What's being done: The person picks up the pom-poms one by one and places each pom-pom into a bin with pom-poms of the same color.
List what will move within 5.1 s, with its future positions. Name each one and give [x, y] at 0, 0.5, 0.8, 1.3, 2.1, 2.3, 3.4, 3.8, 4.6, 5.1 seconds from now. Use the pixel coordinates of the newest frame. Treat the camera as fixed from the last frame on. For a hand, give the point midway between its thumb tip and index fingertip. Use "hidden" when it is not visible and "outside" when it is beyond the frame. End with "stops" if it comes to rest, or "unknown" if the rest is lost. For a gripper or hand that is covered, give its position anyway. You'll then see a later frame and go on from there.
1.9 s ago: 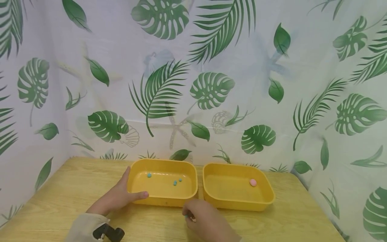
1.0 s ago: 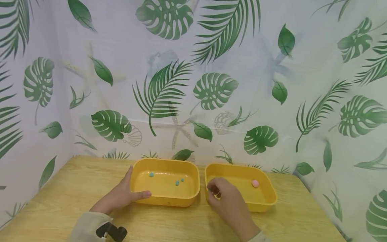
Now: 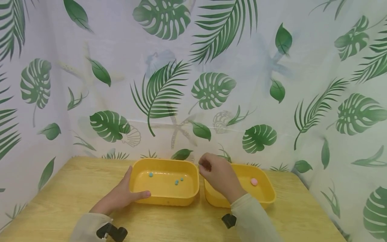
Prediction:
small teal pom-pom: [200, 166] hidden hidden hidden [180, 181] stops
right hand: [206, 163] [192, 159] [190, 161] [186, 171] [187, 170] [191, 166] [213, 192] [210, 195] [188, 217] [174, 239]

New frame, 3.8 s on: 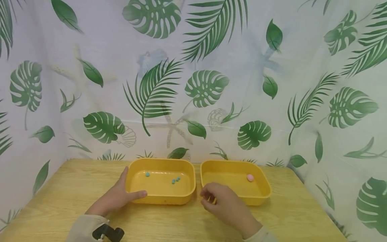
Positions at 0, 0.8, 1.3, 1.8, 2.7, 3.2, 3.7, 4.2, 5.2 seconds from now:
small teal pom-pom: hidden hidden hidden hidden hidden [179, 205] [186, 196] [191, 182] hidden
right hand: [206, 193] [185, 214] [171, 238] [172, 239] [180, 219] [185, 201] [192, 190] [197, 178] [185, 172]

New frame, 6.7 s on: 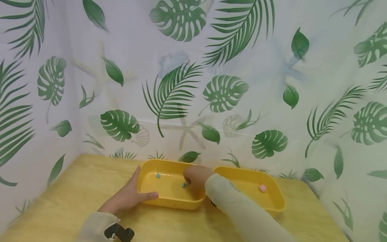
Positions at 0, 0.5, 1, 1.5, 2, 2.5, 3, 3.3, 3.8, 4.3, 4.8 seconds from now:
left hand: [157, 174] [159, 176] [159, 176] [156, 174] [151, 172] [157, 159] [225, 188] [231, 192] [232, 192] [228, 192] [222, 185]
right hand: [197, 178] [213, 175] [252, 196] [260, 202] [264, 204] [266, 212] [264, 225] [263, 232] [257, 239] outside outside

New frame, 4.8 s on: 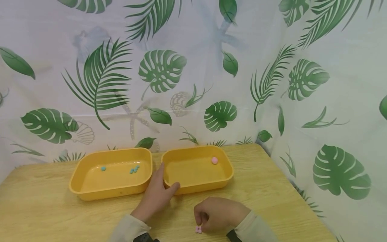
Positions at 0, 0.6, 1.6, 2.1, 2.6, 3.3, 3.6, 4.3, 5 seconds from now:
small pink pom-pom: [200, 231] [199, 227] [202, 188] [213, 172] [215, 169] hidden hidden hidden hidden
right hand: [206, 218] [206, 216] [208, 183] [217, 167] [219, 164] [210, 150] [203, 151] [194, 161] [193, 160]

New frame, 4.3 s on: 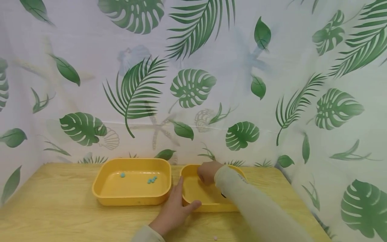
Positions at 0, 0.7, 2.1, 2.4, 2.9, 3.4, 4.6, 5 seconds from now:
small pink pom-pom: [216, 238] [216, 238] [216, 238] [216, 238] [216, 238] [215, 238] [215, 232] [221, 210]
right hand: [211, 176] [211, 176] [232, 202] [229, 211] [222, 229] [221, 230] [221, 224] [225, 204]

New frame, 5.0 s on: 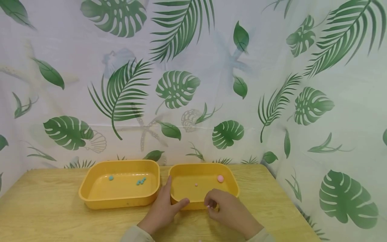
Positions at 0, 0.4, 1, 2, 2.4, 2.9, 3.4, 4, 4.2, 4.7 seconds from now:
small pink pom-pom: [208, 206] [216, 192] [218, 190] [218, 188] [215, 176] hidden hidden hidden [200, 183] [200, 183]
right hand: [212, 200] [220, 187] [222, 185] [222, 183] [219, 173] [214, 166] [209, 175] [205, 179] [205, 177] [214, 175]

